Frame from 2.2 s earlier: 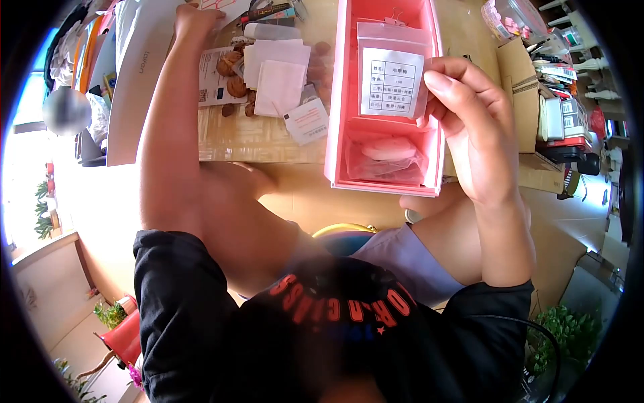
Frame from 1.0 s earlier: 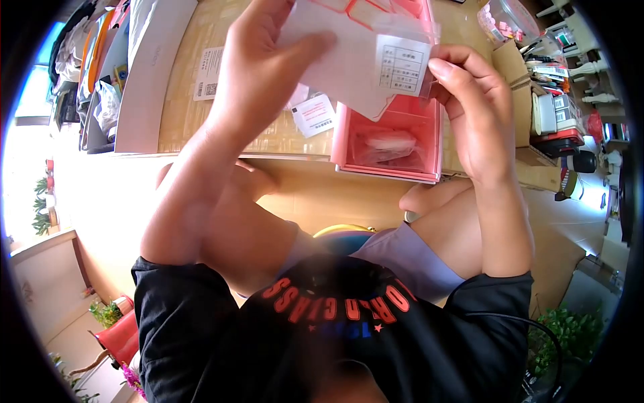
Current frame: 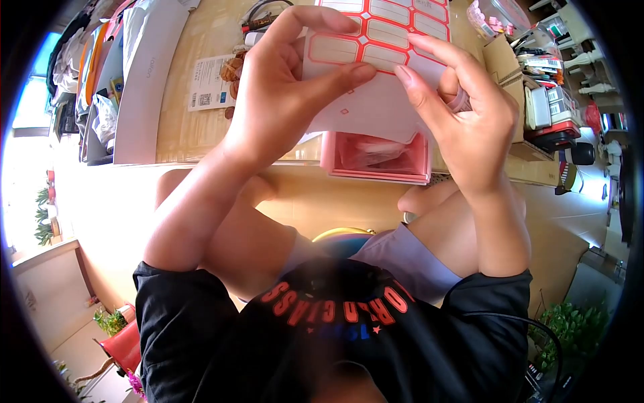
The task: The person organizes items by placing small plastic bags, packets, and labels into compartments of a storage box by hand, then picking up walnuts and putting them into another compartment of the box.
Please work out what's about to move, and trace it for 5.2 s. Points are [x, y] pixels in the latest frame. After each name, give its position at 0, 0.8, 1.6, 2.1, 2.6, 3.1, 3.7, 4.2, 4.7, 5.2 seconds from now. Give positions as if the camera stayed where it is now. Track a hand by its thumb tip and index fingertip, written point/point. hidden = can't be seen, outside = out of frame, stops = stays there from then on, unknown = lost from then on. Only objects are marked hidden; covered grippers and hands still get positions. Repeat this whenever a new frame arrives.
small zip bag with printed card: [459, 100] [455, 122] [430, 127] [420, 127] [457, 120] [442, 135] [444, 111] [387, 71] [385, 52] [387, 55]
sheet of red-bordered labels: [372, 65] [362, 83] [355, 116] [350, 125] [359, 124] hidden hidden hidden hidden hidden
red-bordered handwritten label: hidden [417, 47] [406, 57] [399, 60] [398, 64] [419, 26] [432, 27] [449, 36] [399, 63] [404, 59]
left hand: [362, 69]/[344, 28] [369, 41]/outside [374, 71]/[391, 34] [366, 75]/[375, 50] [347, 35]/outside outside [406, 134]/[410, 103] [359, 40]/[363, 29] [349, 39]/[344, 39] [351, 43]/[349, 38]
right hand: [403, 80]/[413, 46] [436, 54]/[452, 12] [421, 71]/[418, 41] [412, 71]/[410, 53] [417, 76]/[412, 69] [450, 50]/[437, 35] [472, 44]/[441, 37] [483, 54]/[465, 26] [424, 69]/[424, 33] [427, 63]/[443, 38]

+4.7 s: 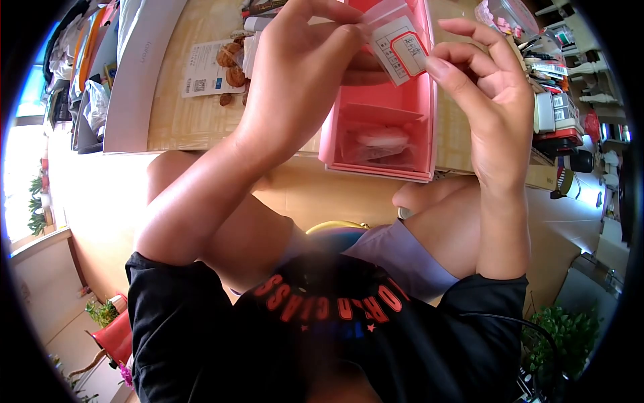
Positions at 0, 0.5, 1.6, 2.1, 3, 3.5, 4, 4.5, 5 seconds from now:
red-bordered handwritten label: [410, 54] [414, 51] [413, 50] [412, 51] [421, 45] [440, 42] [417, 52] [410, 55] [409, 54]
left hand: [358, 25]/[352, 25] [360, 30]/[358, 24] [350, 30]/[348, 26] [348, 27]/[347, 25] [347, 27]/[346, 23] [357, 24]/[350, 19] [363, 25]/[370, 8] stops
right hand: [436, 62]/[438, 26] [439, 57]/[456, 33] [440, 60]/[458, 42] [438, 58]/[457, 42] [448, 58]/[464, 41] [465, 58]/[479, 39] [446, 62]/[462, 39] [440, 63]/[453, 39] [436, 62]/[451, 41]

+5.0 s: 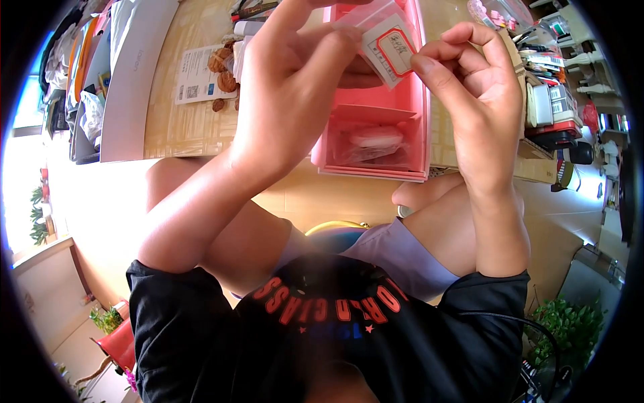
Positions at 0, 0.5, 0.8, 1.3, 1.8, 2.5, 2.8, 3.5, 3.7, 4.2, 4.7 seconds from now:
small zip bag with printed card: [381, 43] [382, 43] [379, 44] [370, 35] [383, 46] [376, 136] [372, 140] stops
red-bordered handwritten label: [396, 51] [396, 50] [396, 52] [388, 40] [391, 58] hidden hidden hidden hidden hidden hidden
white and orange printed packet: hidden hidden hidden hidden hidden [293, 114] [293, 114] [293, 114] [281, 100] [326, 80] [404, 80]
small clear bag with metal piece: hidden hidden hidden hidden hidden hidden hidden hidden hidden [299, 105] [334, 80]
left hand: [351, 28]/[357, 2] [357, 30]/[355, 3] [369, 40]/[350, 1] [365, 24]/outside [371, 40]/[350, 14] [339, 129]/[348, 116] [288, 79]/[315, 68] [282, 99]/[280, 82] [283, 85]/[276, 78] [301, 58]/[299, 67] [335, 34]/[325, 35]
right hand: [425, 58]/[440, 36] [418, 64]/[445, 35] [420, 63]/[441, 40] [440, 42]/[462, 21] [404, 63]/[402, 42] [416, 136]/[406, 124] [408, 144]/[399, 135] [383, 117]/[396, 118] [384, 107]/[393, 108] [412, 62]/[373, 56] [447, 72]/[421, 39]

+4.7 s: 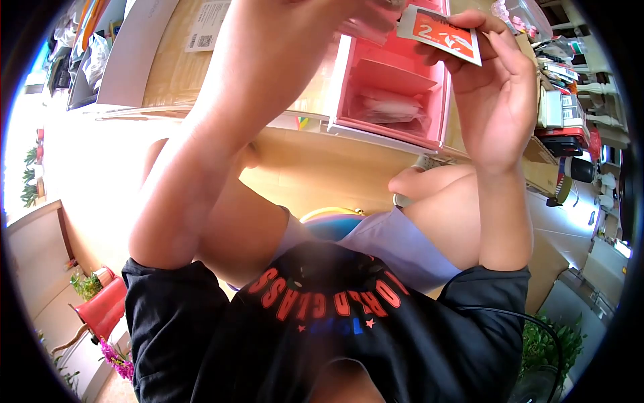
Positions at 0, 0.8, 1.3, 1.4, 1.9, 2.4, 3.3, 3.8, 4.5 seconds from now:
white and orange printed packet: [440, 34] [402, 68] [398, 97] [398, 97] hidden hidden hidden hidden hidden
small clear bag with metal piece: [372, 19] [380, 20] [410, 38] [420, 50] [388, 93] hidden hidden hidden hidden
white square packet: hidden hidden hidden hidden hidden [289, 35] [408, 68] [409, 84] [396, 90]
left hand: outside outside [401, 4]/[401, 7] [423, 33]/[421, 34] [353, 59]/[360, 48] [280, 29]/[286, 5] [385, 69]/[377, 51] [377, 83]/[369, 67] [376, 83]/[372, 60]
right hand: [478, 39]/[456, 8] [431, 84]/[431, 71] [442, 72]/[438, 62] [442, 71]/[439, 61] [424, 96]/[421, 91] [403, 73]/[406, 68] [441, 82]/[426, 53] [436, 96]/[438, 80] [433, 94]/[439, 86]

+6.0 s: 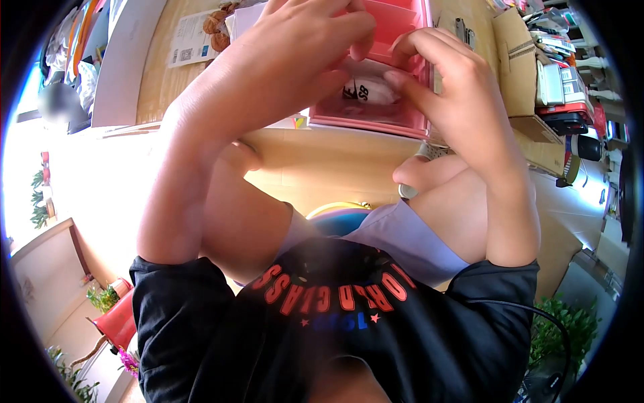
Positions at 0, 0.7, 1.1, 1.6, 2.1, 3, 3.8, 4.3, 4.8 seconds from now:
white flat packet: [245, 21] [245, 21] [261, 31] [261, 17] [354, 13] [403, 49] [365, 74] [370, 82] [377, 88]
left hand: [348, 67]/[358, 48] [263, 3]/outside [252, 37]/[249, 6] [257, 8]/[249, 3] [321, 25]/[361, 2] [343, 77]/[344, 62] [313, 53]/[310, 60] [310, 7]/[297, 6] [252, 14]/outside
right hand: [399, 77]/[407, 64] [396, 71]/[411, 72] [399, 66]/[416, 73] [390, 69]/[404, 72] [406, 10]/outside [445, 58]/[446, 46] [382, 69]/[379, 62] [375, 74]/[375, 66] [367, 73]/[379, 68]

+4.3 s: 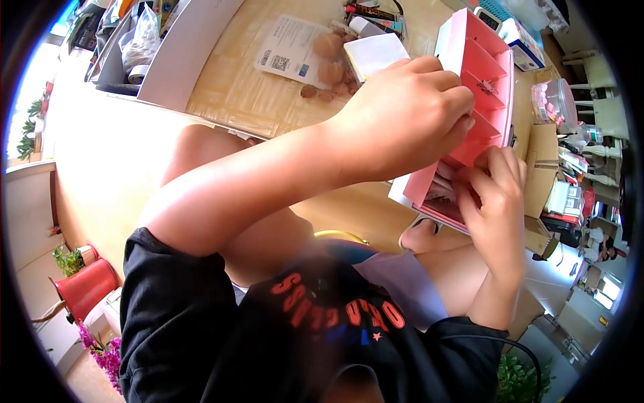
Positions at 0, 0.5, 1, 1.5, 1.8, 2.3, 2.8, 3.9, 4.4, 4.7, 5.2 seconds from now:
empty clear zip bag: hidden hidden hidden [396, 14] [491, 122] [507, 149] [512, 180] [468, 178] [461, 186] [459, 185] hidden
left hand: [463, 123]/[454, 114] [375, 62]/[365, 29] [338, 14]/outside outside [450, 74]/[463, 56] [489, 130]/[485, 113] [501, 119]/[499, 135] [444, 163]/[453, 157] [441, 166]/[446, 160] [470, 113]/[470, 106] [391, 77]/[395, 44]
right hand: [468, 185]/[471, 180] [467, 186]/[476, 186] [467, 163]/[476, 170] [497, 147]/[496, 140] [524, 151]/[519, 118] [523, 161]/[519, 144] [526, 191]/[525, 179] [485, 195]/[487, 186] [484, 198]/[479, 186] [499, 170]/[490, 163] [474, 151]/[464, 149]

